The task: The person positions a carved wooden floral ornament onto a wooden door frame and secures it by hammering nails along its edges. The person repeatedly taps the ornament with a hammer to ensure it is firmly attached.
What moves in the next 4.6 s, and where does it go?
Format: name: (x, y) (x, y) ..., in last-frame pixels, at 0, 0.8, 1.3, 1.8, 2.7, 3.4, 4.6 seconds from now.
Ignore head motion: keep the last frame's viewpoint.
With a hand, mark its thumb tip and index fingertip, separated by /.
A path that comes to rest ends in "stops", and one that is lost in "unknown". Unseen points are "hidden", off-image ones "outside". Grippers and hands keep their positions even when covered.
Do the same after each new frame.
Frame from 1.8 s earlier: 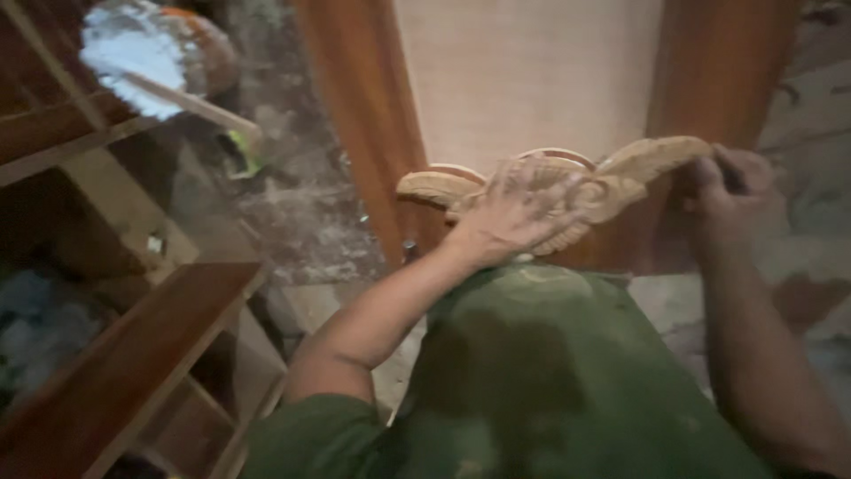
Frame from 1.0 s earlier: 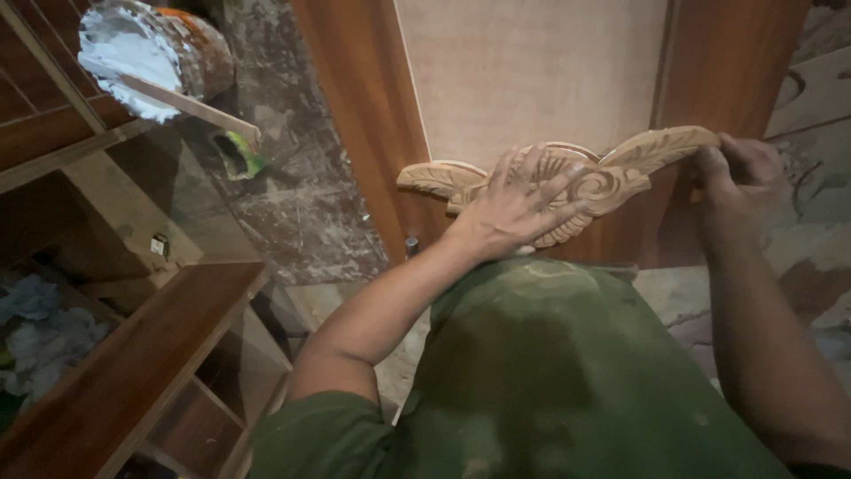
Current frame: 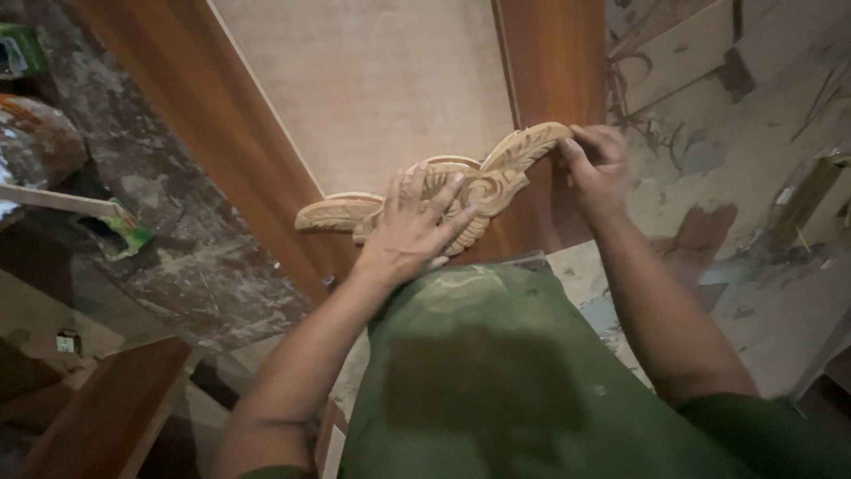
carved wooden floral ornament: (449, 200) (429, 208) (419, 219) (409, 231) (408, 196) (428, 222) (447, 202)
left hand: (447, 260)/(475, 207) (281, 227)/(247, 197) (286, 253)/(262, 239) (274, 262)/(254, 249) (293, 242)/(271, 229) (308, 260)/(287, 246) (315, 238)/(298, 223)
right hand: (565, 142)/(571, 133) (559, 140)/(562, 127) (548, 164)/(557, 142) (563, 191)/(579, 164) (595, 213)/(606, 192) (547, 191)/(549, 178) (592, 114)/(576, 111)

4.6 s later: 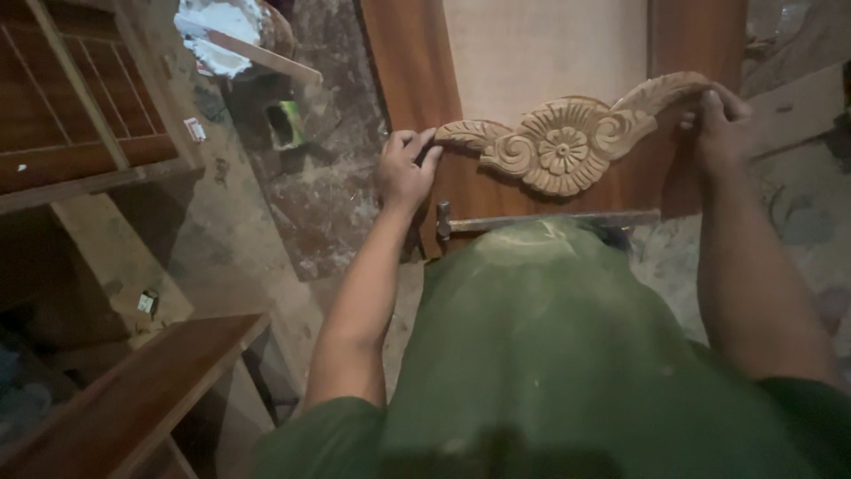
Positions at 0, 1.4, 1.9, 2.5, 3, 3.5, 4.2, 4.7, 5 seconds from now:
carved wooden floral ornament: (561, 146) (568, 129) (567, 123) (570, 122) (571, 121) (571, 123) (573, 119) (577, 116) (574, 127)
left hand: (438, 150)/(430, 131) (446, 137)/(440, 119) (446, 133)/(442, 114) (446, 124)/(444, 107) (447, 126)/(446, 107) (447, 127)/(447, 108) (449, 131)/(449, 115) stops
right hand: (709, 93)/(694, 92) (704, 98)/(702, 85) (703, 93)/(705, 88) (709, 96)/(712, 97) (704, 96)/(708, 95) (709, 97)/(711, 99) (708, 87)/(709, 88) (711, 82)/(715, 86) (710, 95)/(713, 100)

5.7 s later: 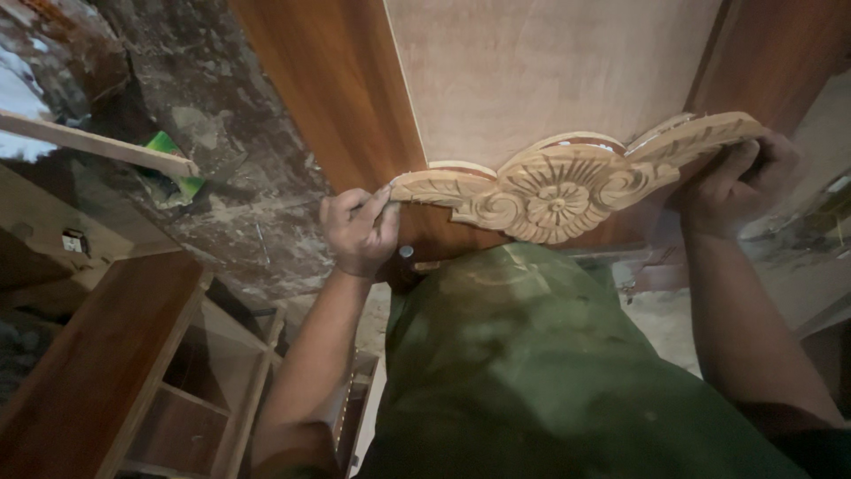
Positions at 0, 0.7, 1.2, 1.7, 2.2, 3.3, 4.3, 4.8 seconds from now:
carved wooden floral ornament: (557, 194) (558, 203) (564, 216) (563, 214) (572, 221) (574, 281) (549, 291) (549, 291)
claw hammer: (516, 259) (516, 259) (516, 259) (516, 259) (513, 254) (762, 249) (784, 204) (793, 221)
left hand: (392, 201)/(389, 191) (397, 227)/(392, 220) (409, 256)/(404, 251) (411, 276)/(411, 265) (411, 274)/(414, 267) (561, 340)/(569, 345) (595, 347)/(619, 352) (625, 325)/(646, 327)
right hand: (750, 142)/(755, 136) (745, 156)/(747, 151) (764, 189)/(769, 184) (790, 239)/(829, 228) (571, 339)/(594, 326) (727, 349)/(726, 347) (708, 297)/(698, 292) (731, 334)/(707, 329)

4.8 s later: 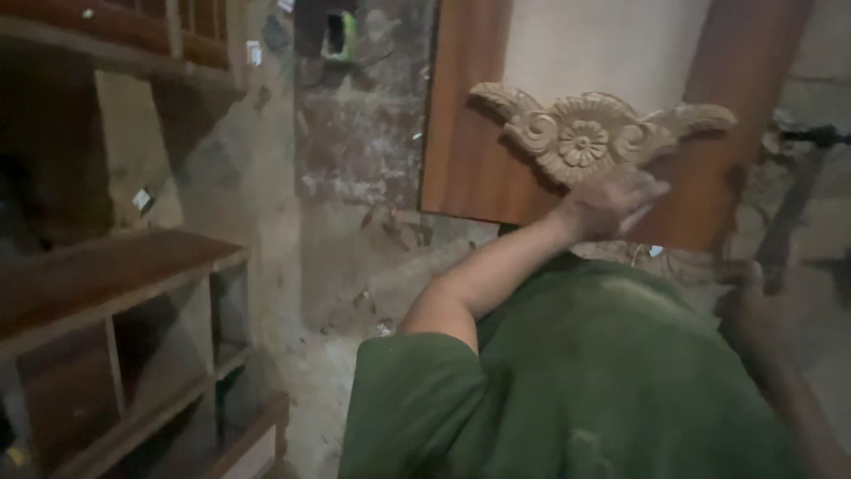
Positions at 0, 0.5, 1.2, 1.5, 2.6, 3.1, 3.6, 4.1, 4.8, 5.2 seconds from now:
carved wooden floral ornament: (585, 136) (581, 136) (581, 130) (584, 128) (595, 122) (597, 117) (608, 132) (582, 138) stops
claw hammer: (787, 206) (761, 235) (715, 233) (716, 231) (803, 146) (827, 130) (833, 140) (779, 247) (727, 198) (726, 195)
left hand: (645, 207)/(663, 187) (707, 138)/(718, 89) (709, 127)/(717, 92) (713, 125)/(719, 90) (589, 103)/(570, 69) (593, 100)/(573, 61) (651, 127)/(647, 88) (713, 141)/(723, 102) (717, 135)/(727, 100) (720, 133)/(731, 98)
right hand: (749, 266)/(728, 282) (735, 288)/(787, 266) (727, 260)/(756, 230) (729, 263)/(753, 234) (755, 116)/(775, 120) (768, 110)/(783, 117) (776, 150)/(772, 160) (744, 310)/(756, 306) (716, 278)/(764, 254) (716, 274)/(766, 249)

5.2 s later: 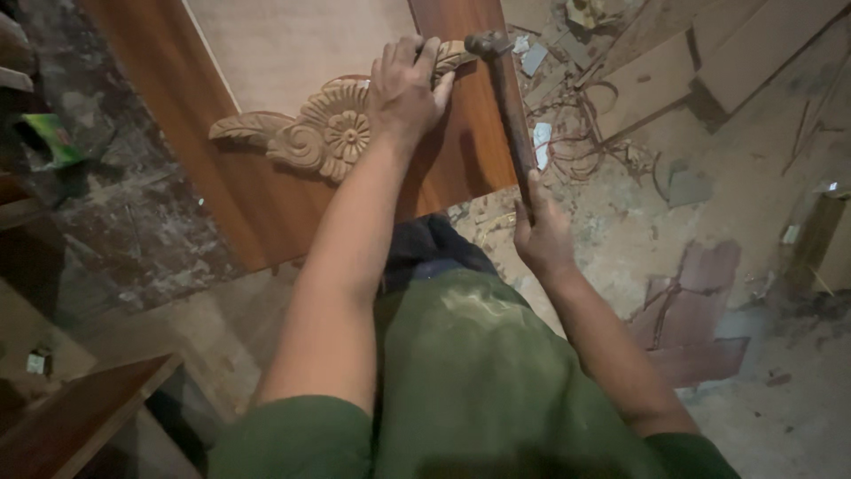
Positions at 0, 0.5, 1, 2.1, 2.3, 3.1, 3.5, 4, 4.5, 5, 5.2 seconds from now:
carved wooden floral ornament: (344, 128) (344, 128) (345, 125) (343, 112) (340, 111) (340, 134) stops
claw hammer: (509, 120) (569, 177) (541, 155) (513, 122) (526, 134) (536, 181) (482, 174) (307, 240) (483, 210) (486, 207) (482, 180)
left hand: (447, 77)/(433, 42) (447, 76)/(433, 41) (449, 70)/(435, 35) (448, 68)/(435, 31) (449, 66)/(437, 29) (463, 134)/(450, 88) (456, 248)/(462, 201) (364, 258)/(371, 239) (213, 169)/(196, 145) (228, 142)/(213, 119) (226, 146)/(210, 122)
right hand: (516, 205)/(534, 168) (524, 219)/(544, 195) (531, 214)/(541, 179) (519, 204)/(525, 172) (518, 201)/(541, 178) (521, 238)/(538, 223) (447, 263)/(450, 250) (378, 263)/(374, 218) (474, 246)/(471, 247) (492, 234)/(484, 239) (494, 214)/(488, 227)

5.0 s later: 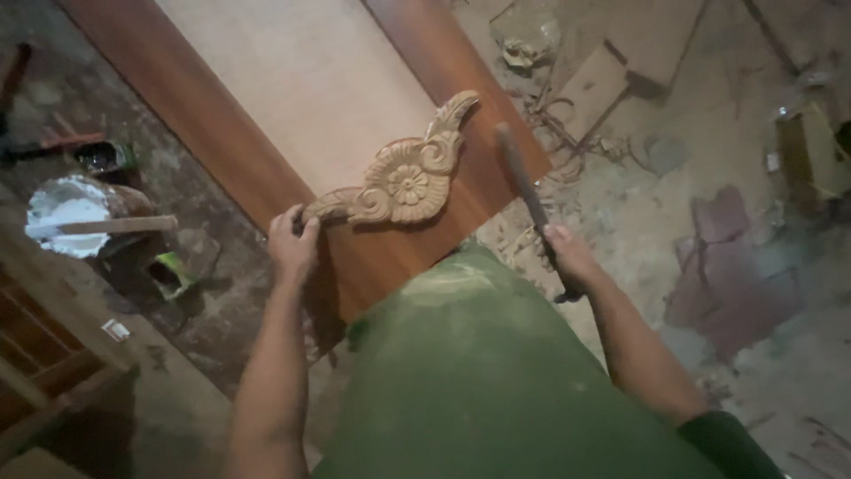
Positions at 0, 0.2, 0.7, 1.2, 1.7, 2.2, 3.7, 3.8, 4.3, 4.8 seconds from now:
claw hammer: (535, 210) (523, 190) (524, 178) (529, 172) (526, 175) (522, 177) (395, 262) (393, 261) (387, 258) (385, 255)
left hand: (315, 221)/(300, 208) (312, 226)/(296, 212) (308, 233)/(292, 217) (306, 232)/(292, 217) (307, 233)/(291, 219) (308, 235)/(292, 220) (315, 211)/(321, 178) stops
right hand: (549, 230)/(542, 239) (543, 214)/(541, 228) (545, 197)/(541, 211) (548, 190)/(544, 207) (543, 192)/(538, 208) (540, 194)/(536, 207) (414, 274)/(412, 286) (414, 272)/(412, 287) (406, 272)/(403, 283) (404, 269)/(403, 282)

